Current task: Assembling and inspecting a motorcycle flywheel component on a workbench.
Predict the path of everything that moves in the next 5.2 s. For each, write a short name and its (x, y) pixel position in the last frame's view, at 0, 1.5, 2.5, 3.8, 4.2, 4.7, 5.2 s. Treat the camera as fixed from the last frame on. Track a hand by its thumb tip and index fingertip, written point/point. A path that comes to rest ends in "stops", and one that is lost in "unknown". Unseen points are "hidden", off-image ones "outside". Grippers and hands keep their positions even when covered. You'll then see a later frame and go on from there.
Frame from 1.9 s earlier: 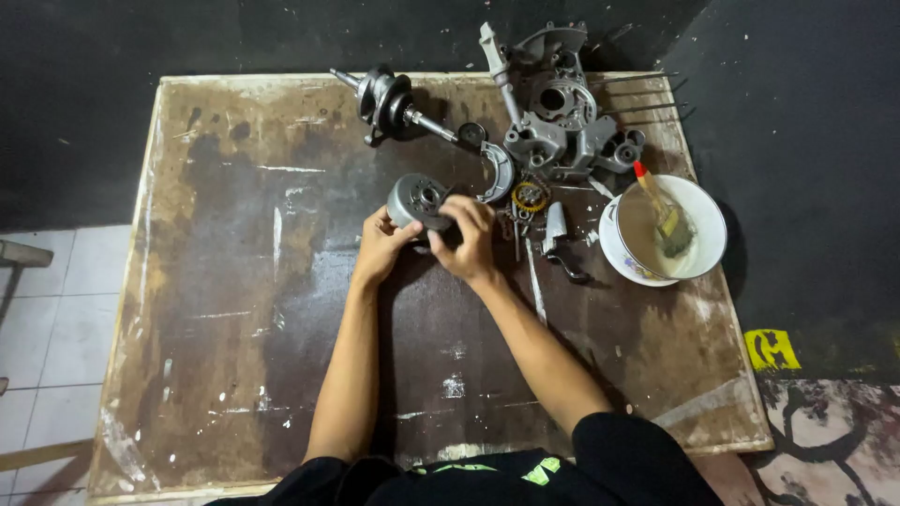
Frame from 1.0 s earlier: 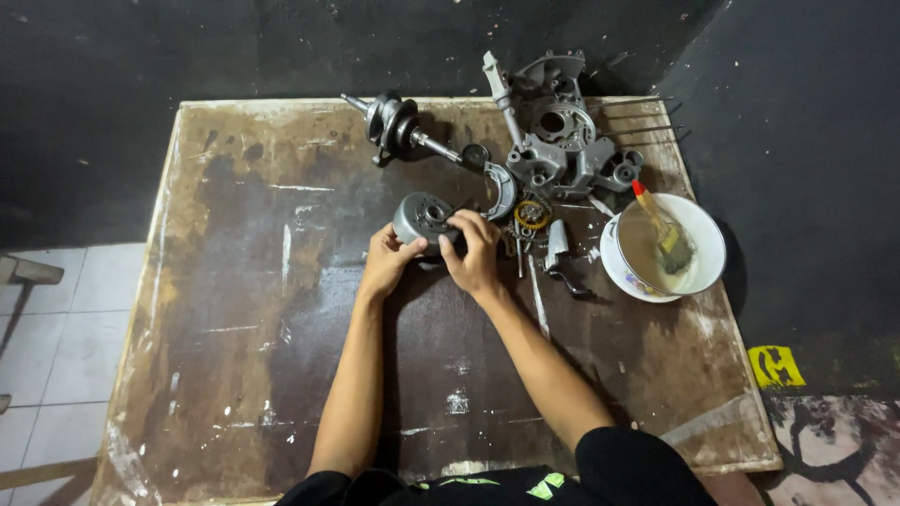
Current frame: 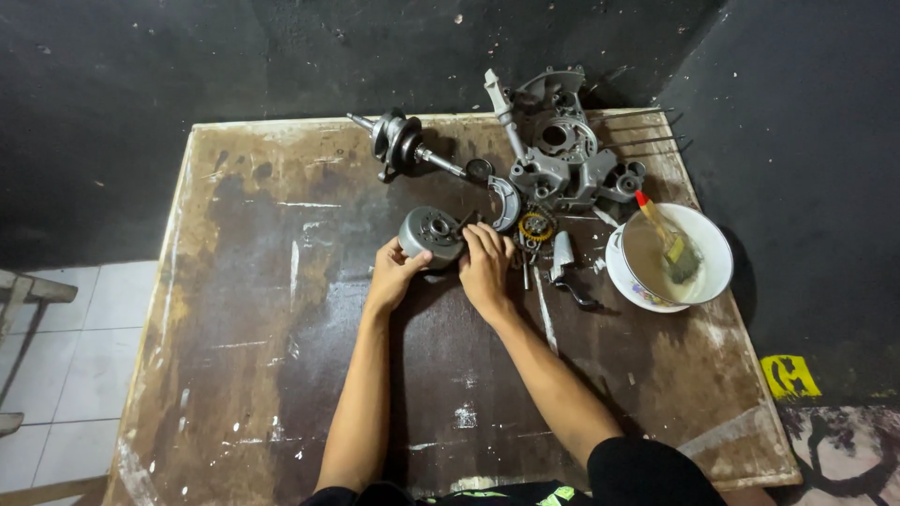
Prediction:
small dark sandpaper piece: (467, 228) (450, 253) stops
right hand: (468, 255)/(466, 231) (437, 268)/(445, 245) (437, 269)/(450, 238) (437, 268)/(455, 234) (435, 265)/(454, 230) (435, 267)/(445, 245) (435, 265)/(454, 241)

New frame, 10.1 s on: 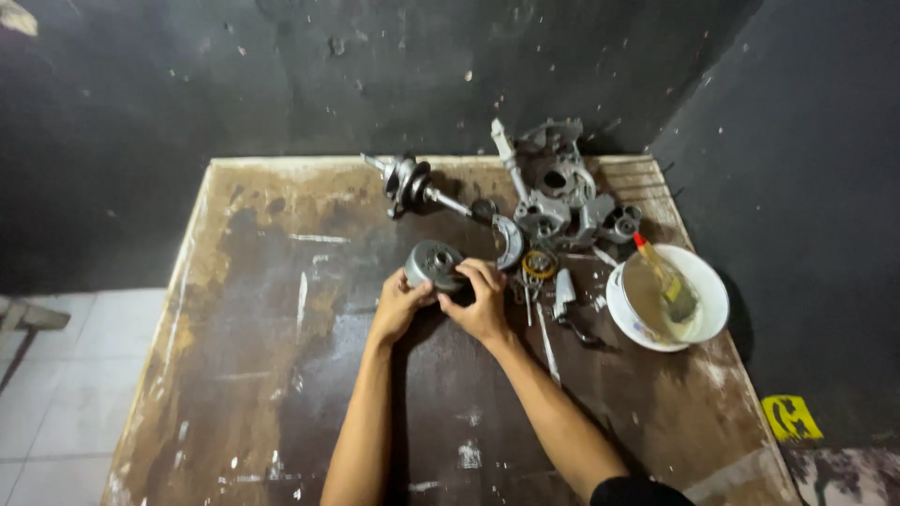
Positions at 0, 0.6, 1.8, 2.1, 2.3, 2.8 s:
left hand: (429, 282)/(428, 268) (428, 281)/(426, 267) (428, 278)/(427, 263) (425, 274)/(426, 263) (422, 273)/(425, 261) (416, 266)/(424, 267)

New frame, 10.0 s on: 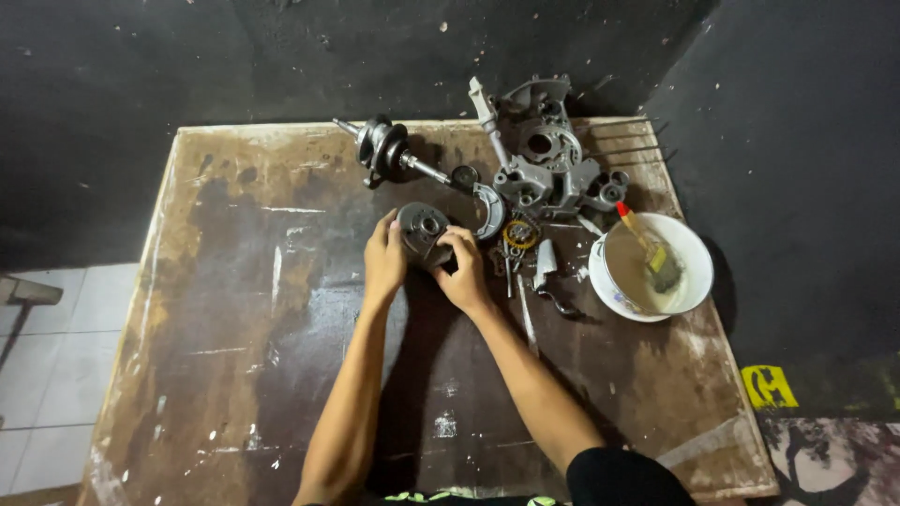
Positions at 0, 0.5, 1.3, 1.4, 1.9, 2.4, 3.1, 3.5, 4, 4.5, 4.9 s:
small dark sandpaper piece: (439, 254) (421, 254) (418, 257) (421, 259) (420, 263) (420, 267) (418, 266) (414, 267) (426, 256) (427, 256) (434, 259)
left hand: (393, 224)/(392, 213) (397, 246)/(396, 232) (400, 251)/(405, 245) (401, 251)/(405, 244) (399, 250)/(405, 243) (398, 254)/(403, 245) (402, 255)/(403, 246) (400, 257)/(402, 247) (405, 260)/(403, 251) (386, 252)/(399, 255) (392, 259)/(402, 257)
right hand: (433, 264)/(440, 244) (424, 261)/(431, 234) (414, 270)/(428, 245) (421, 262)/(432, 245) (428, 259)/(432, 245) (418, 269)/(428, 252) (416, 275)/(428, 255) (416, 276)/(422, 258) (416, 272)/(430, 248) (412, 276)/(431, 246) (423, 272)/(435, 255)

